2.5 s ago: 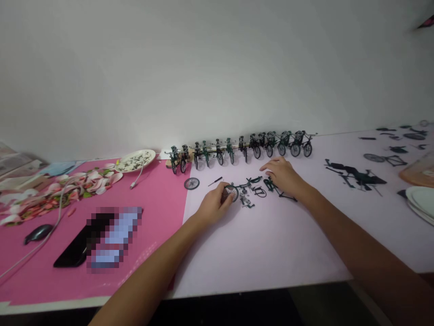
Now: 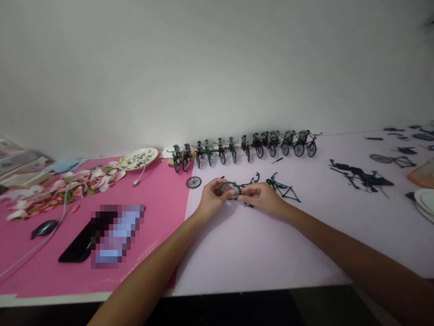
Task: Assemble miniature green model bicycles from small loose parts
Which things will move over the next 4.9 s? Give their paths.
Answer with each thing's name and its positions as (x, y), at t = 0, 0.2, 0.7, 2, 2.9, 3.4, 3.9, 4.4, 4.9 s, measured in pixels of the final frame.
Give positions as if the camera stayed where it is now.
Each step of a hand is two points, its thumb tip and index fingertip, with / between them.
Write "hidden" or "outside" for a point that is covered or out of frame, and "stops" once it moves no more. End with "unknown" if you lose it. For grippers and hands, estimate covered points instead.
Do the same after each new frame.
left hand: (237, 191)/(227, 185) (237, 191)/(230, 186) (244, 198)/(234, 190) (241, 196)/(233, 189) (240, 195)/(236, 191) (241, 199)/(228, 175) (238, 199)/(231, 176) (242, 203)/(233, 178) (241, 202)/(235, 182)
right hand: (237, 198)/(239, 199) (237, 199)/(239, 201) (238, 203)/(241, 206) (243, 199)/(241, 202) (240, 198)/(242, 203) (242, 190)/(245, 199) (241, 191)/(247, 202) (242, 190)/(245, 198) (242, 192)/(248, 203)

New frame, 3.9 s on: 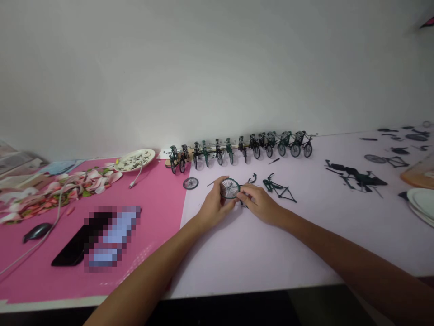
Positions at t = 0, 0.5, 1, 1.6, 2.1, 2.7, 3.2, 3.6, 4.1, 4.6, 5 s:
miniature spoked bicycle wheel: (230, 188) (231, 190) (230, 193) (230, 195) (201, 181) (195, 183) (200, 184) (215, 189) (208, 189) stops
green miniature bicycle frame: (279, 188) (279, 188) (279, 188) (279, 188) (279, 188) (279, 188) (276, 190) (243, 192) (242, 195) (240, 194) (236, 194)
small black screwdriver: (212, 183) (212, 183) (212, 183) (212, 183) (212, 183) (212, 183) (212, 183) (219, 183) (221, 183) stops
left hand: (235, 200)/(228, 177) (238, 203)/(230, 179) (238, 203)/(232, 183) (237, 205)/(233, 185) (209, 183)/(201, 173) (199, 186)/(192, 177) (202, 188)/(201, 176) (218, 193)/(221, 180) (232, 209)/(241, 193) (232, 204)/(235, 195) (235, 207)/(234, 194)
right hand: (238, 192)/(244, 203) (239, 191)/(242, 199) (238, 193)/(245, 204) (238, 191)/(238, 195) (245, 182)/(243, 183) (250, 178)/(248, 178) (265, 179)/(279, 182) (243, 198)/(249, 195) (245, 197)/(253, 199) (246, 190)/(251, 195) (245, 190)/(258, 195)

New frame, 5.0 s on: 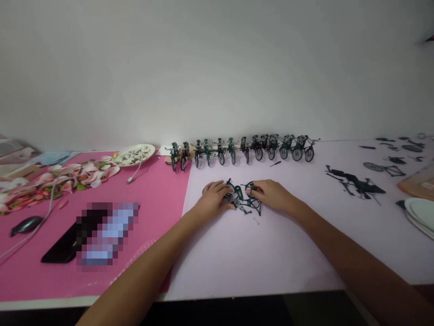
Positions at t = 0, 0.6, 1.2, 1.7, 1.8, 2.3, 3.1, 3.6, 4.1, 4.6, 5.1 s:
green miniature bicycle frame: (243, 196) (244, 195) (243, 195) (243, 194) (243, 194) (245, 193) (244, 194) (240, 194) (242, 194) (242, 186) (234, 184)
small black screwdriver: (227, 183) (228, 182) (228, 183) (221, 189) (221, 190) (220, 190) (219, 192) hidden hidden hidden hidden
left hand: (236, 208)/(235, 195) (235, 202)/(236, 189) (223, 196)/(232, 196) (224, 190)/(228, 189) (223, 190)/(225, 189) (226, 189)/(225, 190) (228, 190)/(227, 191) (236, 197)/(233, 196) (237, 195)/(234, 191) (241, 200)/(243, 195) (239, 200)/(240, 199)
right hand: (246, 191)/(259, 197) (252, 186)/(252, 195) (250, 183)/(251, 192) (248, 183)/(245, 190) (247, 183)/(243, 188) (248, 180)/(244, 179) (246, 184)/(243, 186) (243, 190)/(239, 192) (246, 190)/(234, 194) (245, 190)/(238, 197) (246, 192)/(232, 190)

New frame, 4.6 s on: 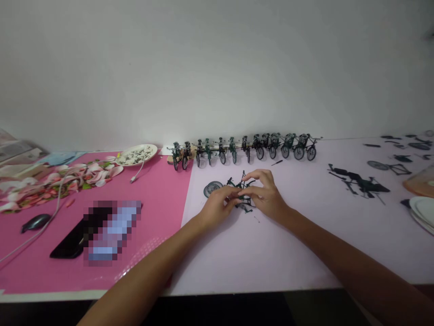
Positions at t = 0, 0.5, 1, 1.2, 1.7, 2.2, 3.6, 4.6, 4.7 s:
green miniature bicycle frame: (241, 185) (234, 183) (229, 180) (228, 179) (225, 178) (224, 178) (207, 167) (212, 169) (213, 169)
left hand: (242, 199)/(244, 194) (239, 199)/(241, 198) (233, 192)/(234, 189) (232, 192)/(233, 188) (231, 189)/(231, 186) (230, 189)/(230, 187) (215, 179)/(215, 176) (219, 182)/(220, 178) (219, 183)/(220, 179)
right hand: (245, 189)/(239, 196) (246, 191)/(233, 189) (251, 185)/(243, 189) (247, 190)/(243, 193) (248, 188)/(245, 191) (242, 195)/(243, 197) (233, 208)/(227, 195) (228, 205)/(222, 194) (228, 202)/(224, 195)

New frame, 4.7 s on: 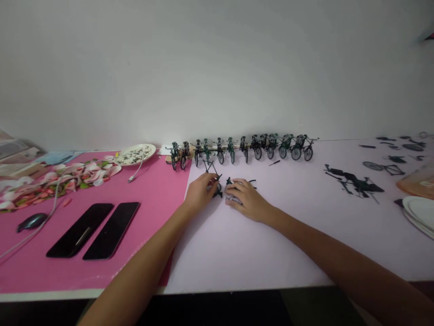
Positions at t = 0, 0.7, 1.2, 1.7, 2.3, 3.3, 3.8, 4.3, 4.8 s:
green miniature bicycle frame: (211, 168) (220, 173) (219, 175) (222, 175) (220, 171) (216, 169) stops
left hand: (217, 182)/(218, 178) (224, 188)/(225, 185) (225, 191)/(226, 192) (228, 191)/(230, 188) (225, 186)/(228, 182) (222, 183)/(224, 181) stops
right hand: (226, 202)/(222, 194) (235, 188)/(230, 184) (233, 191)/(232, 188) (236, 189)/(232, 186) (245, 181)/(240, 184) (234, 197)/(229, 193) (237, 191)/(232, 189) (241, 186)/(237, 185) (247, 186)/(240, 184)

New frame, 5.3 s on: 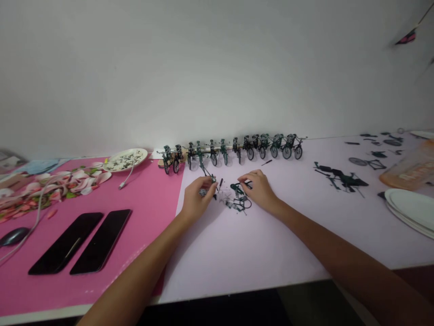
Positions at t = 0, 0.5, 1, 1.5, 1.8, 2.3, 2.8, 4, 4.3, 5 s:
green miniature bicycle frame: (207, 172) (208, 175) (216, 178) (219, 182) (222, 184) (225, 186) (225, 187) (223, 187) (218, 183) (213, 183)
left hand: (216, 184)/(214, 183) (221, 183)/(215, 177) (223, 185)/(217, 177) (224, 187)/(220, 183) (227, 189)/(224, 186) (229, 190)/(229, 189) (230, 190)/(227, 195) (227, 186)/(225, 193) (220, 185)/(219, 183) (223, 187)/(215, 186)
right hand: (242, 183)/(237, 182) (237, 181)/(237, 179) (231, 190)/(232, 188) (229, 192)/(231, 186) (230, 191)/(231, 186) (229, 192)/(231, 188) (228, 193)/(229, 190) (232, 190)/(228, 190) (231, 197)/(225, 198) (232, 198)/(228, 202)

